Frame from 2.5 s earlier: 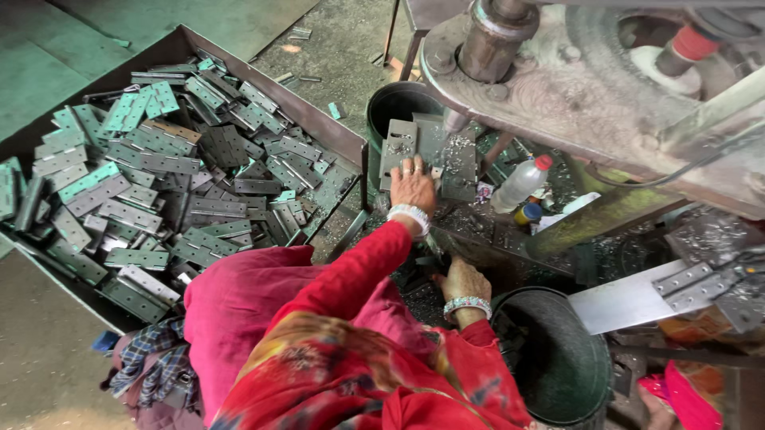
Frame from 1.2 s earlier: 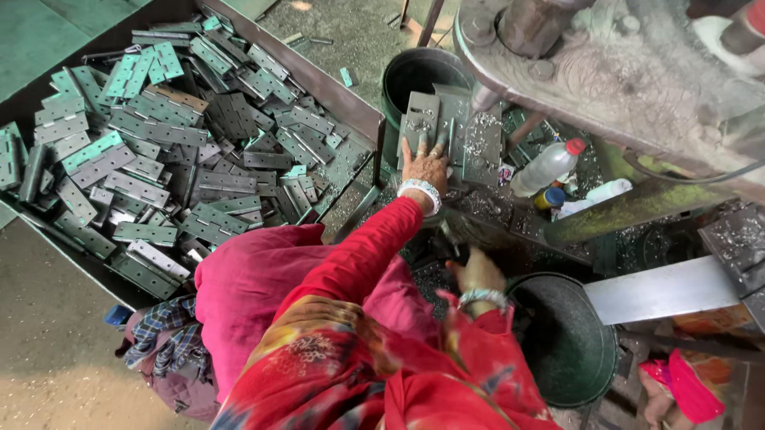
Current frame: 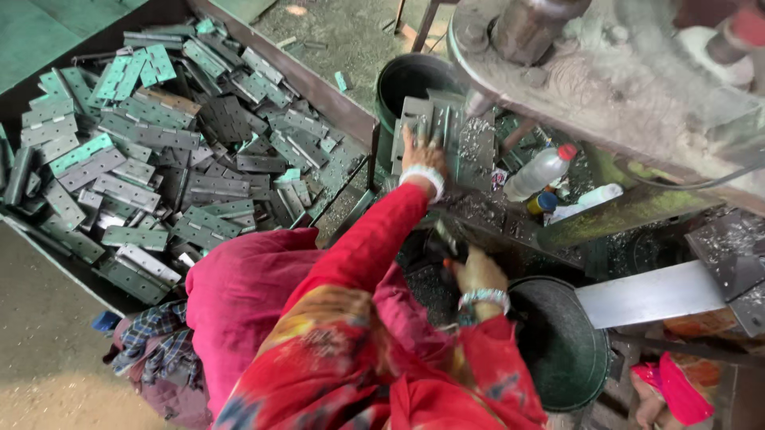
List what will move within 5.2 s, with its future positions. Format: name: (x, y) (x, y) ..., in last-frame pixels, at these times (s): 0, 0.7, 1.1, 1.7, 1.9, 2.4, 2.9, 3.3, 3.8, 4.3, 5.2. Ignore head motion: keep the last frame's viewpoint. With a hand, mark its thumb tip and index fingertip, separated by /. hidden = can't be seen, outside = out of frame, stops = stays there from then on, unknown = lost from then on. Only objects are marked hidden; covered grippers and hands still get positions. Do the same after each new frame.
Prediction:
bent metal lever handle: (447, 239) (453, 255) (460, 236) (458, 232) (458, 231) (457, 228) (442, 243) (447, 245) (443, 248) (447, 248) (455, 230)
steel hinge: (443, 128) (452, 118) (452, 118) (452, 118) (452, 118) (452, 118) (450, 96) (452, 90) hidden hidden hidden
steel hinge: hidden hidden (331, 138) (433, 187) (449, 166) (447, 137) (442, 136) (445, 130) (445, 122) (450, 116) (457, 168)
left hand: (438, 168)/(440, 151) (315, 160)/(315, 139) (338, 159)/(340, 153) (428, 177)/(431, 157) (454, 186)/(464, 161) (451, 166)/(444, 155) (445, 165)/(441, 150) (447, 161)/(446, 150) (447, 155)/(444, 140) (449, 145)/(449, 129) (457, 188)/(443, 170)
right hand: (448, 267)/(463, 261) (445, 280)/(463, 276) (452, 261)/(473, 244) (444, 211)/(474, 180) (455, 248)/(481, 230) (451, 253)/(471, 244) (437, 266)/(462, 255) (442, 262)/(466, 250) (440, 265)/(464, 255) (438, 272)/(462, 263) (450, 262)/(466, 249)

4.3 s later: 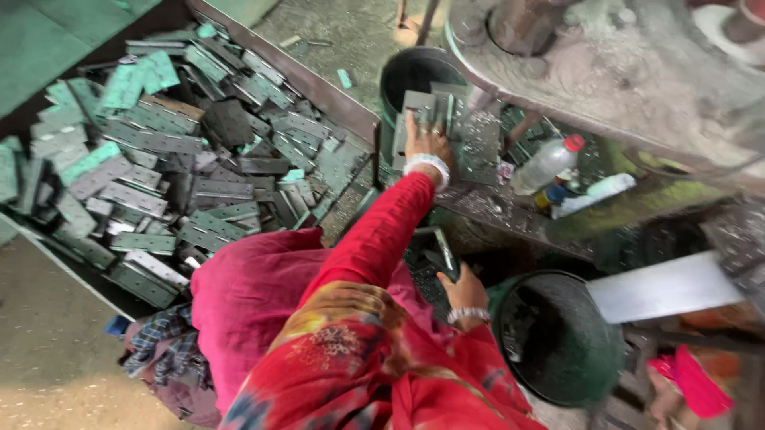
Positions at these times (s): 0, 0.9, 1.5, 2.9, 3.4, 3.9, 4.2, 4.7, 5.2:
bent metal lever handle: (445, 251) (452, 233) (448, 255) (445, 240) (444, 251) (449, 258) (445, 264) (418, 234) hidden
steel hinge: (446, 116) (456, 172) (446, 163) (443, 134) (441, 125) (456, 121) stops
steel hinge: hidden hidden hidden hidden hidden hidden (301, 135) (354, 165) (441, 224)
left hand: (445, 146)/(444, 129) (453, 190)/(439, 171) (452, 186)/(443, 170) (439, 164)/(435, 148) (441, 159)/(438, 143) (343, 166)/(332, 152) (320, 157)/(317, 142) (354, 169)/(361, 160) (442, 205)/(432, 197)
right hand: (436, 275)/(460, 266) (447, 265)/(463, 252) (442, 277)/(459, 264) (440, 266)/(459, 254) (441, 272)/(460, 267) (443, 278)/(461, 274) (440, 282)/(456, 279) (412, 249)/(436, 222) (448, 233)/(453, 206)

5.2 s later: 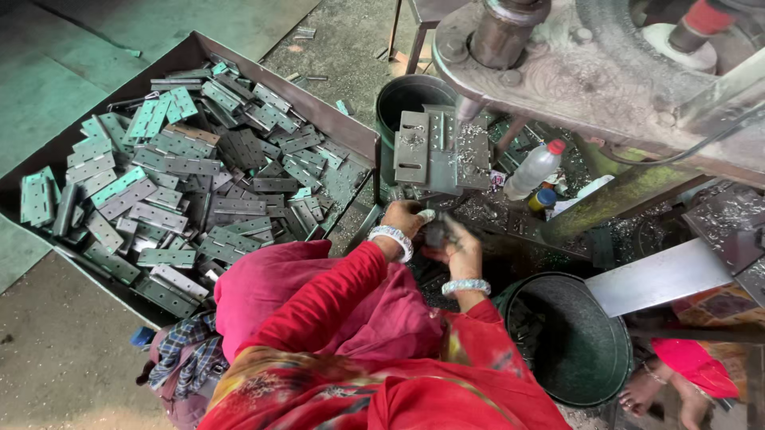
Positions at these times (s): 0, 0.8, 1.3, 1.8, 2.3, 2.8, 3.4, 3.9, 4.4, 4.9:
steel hinge: (442, 131) (442, 131) (442, 131) (442, 131) (435, 127) (434, 127) (440, 117) (434, 112) hidden hidden
steel hinge: (435, 232) (425, 228) (432, 215) (430, 171) (433, 166) (432, 162) (436, 154) (431, 147) stops
left hand: (434, 213)/(425, 208) (433, 210)/(421, 208) (433, 205)/(428, 205) (438, 177)/(425, 163) (440, 184)/(428, 178) (439, 179)/(432, 169) (444, 173)/(434, 162) (433, 185)/(428, 175) (430, 176)/(426, 165) (436, 169)/(428, 157)
right hand: (443, 240)/(446, 215) (420, 223)/(425, 208) (436, 226)/(435, 210) (440, 279)/(462, 261) (445, 277)/(461, 265) (446, 281)/(466, 269) (444, 272)/(464, 267) (439, 276)/(455, 266) (442, 277)/(459, 273) (442, 273)/(462, 263)

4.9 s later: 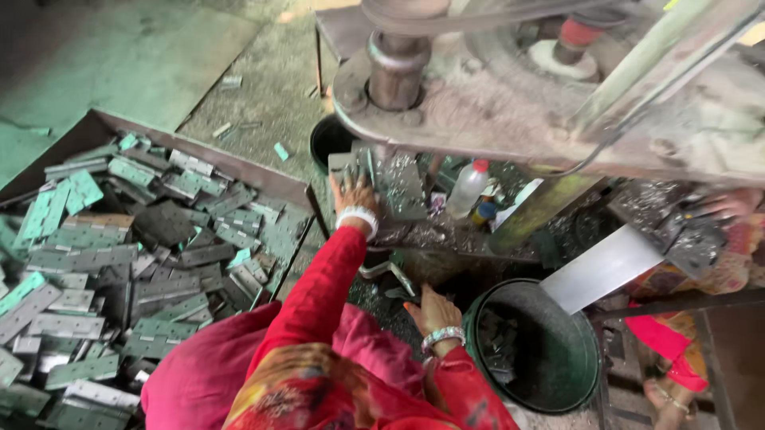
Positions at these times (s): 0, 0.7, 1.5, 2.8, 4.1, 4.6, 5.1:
bent metal lever handle: (403, 279) (401, 278) (402, 283) (408, 292) (412, 275) (371, 262) hidden
steel hinge: (367, 171) (368, 195) (367, 196) (359, 174) (368, 177) stops
steel hinge: hidden hidden hidden hidden (239, 225) (309, 241) (362, 276)
left hand: (380, 197)/(370, 185) (383, 222)/(379, 213) (378, 225)/(374, 213) (374, 202)/(366, 182) (247, 240)/(252, 232) (311, 245)/(304, 228) (368, 274)/(356, 259)
right hand: (405, 302)/(424, 287) (402, 299)/(418, 279) (401, 306)/(418, 294) (406, 318)/(426, 307) (413, 284)/(427, 277) (375, 278)/(386, 249) (364, 294)/(366, 265)

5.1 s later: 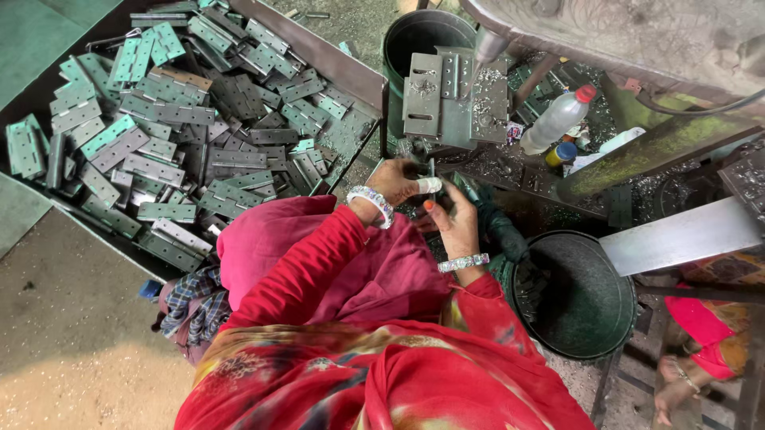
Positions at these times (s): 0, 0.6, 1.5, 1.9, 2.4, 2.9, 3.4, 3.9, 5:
bent metal lever handle: hidden hidden (464, 197) (465, 198) (463, 205) (464, 205) (458, 214) (459, 226) (465, 205)
steel hinge: (455, 76) (455, 76) (455, 76) (463, 60) (462, 66) (468, 49) (460, 37) hidden hidden
steel hinge: (429, 186) (433, 190) (452, 128) (455, 107) (454, 109) (461, 93) (454, 79) (458, 80) (455, 130)
left hand: (436, 185)/(423, 170) (439, 178)/(426, 170) (461, 149)/(452, 129) (462, 128)/(451, 117) (452, 150)/(448, 129) (465, 127)/(455, 112) (461, 115)/(452, 98) (457, 114)/(451, 91) (468, 151)/(456, 113)
right hand: (430, 203)/(435, 177) (446, 190)/(437, 177) (462, 223)/(483, 204) (461, 226)/(483, 207) (460, 233)/(478, 220) (461, 228)/(479, 214) (453, 235)/(475, 224) (450, 241)/(473, 229) (467, 221)/(483, 209)

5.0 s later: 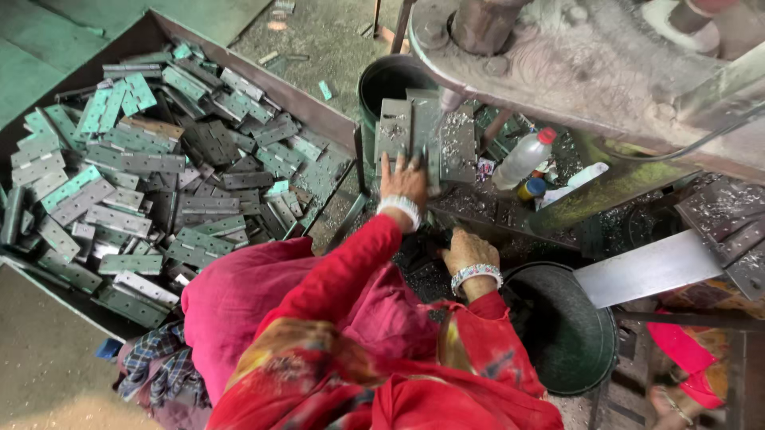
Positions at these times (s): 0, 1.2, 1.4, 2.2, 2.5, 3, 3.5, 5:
steel hinge: (423, 167) (422, 120) (424, 123) (419, 124) (419, 124) (419, 124) (426, 106) (424, 96)
steel hinge: hidden hidden hidden hidden (281, 150) (422, 167) (426, 146) (428, 136)
left hand: (439, 185)/(426, 150) (423, 148)/(426, 130) (426, 154)/(426, 141) (308, 173)/(311, 157) (295, 165)/(293, 161) (431, 193)/(433, 171) (426, 167)/(422, 158) (431, 171)/(423, 157)
right hand: (442, 252)/(457, 240) (432, 268)/(455, 258) (439, 268)/(459, 261) (444, 239)/(464, 231) (447, 237)/(466, 229) (440, 238)/(459, 229) (436, 262)/(456, 247) (433, 265)/(448, 259)

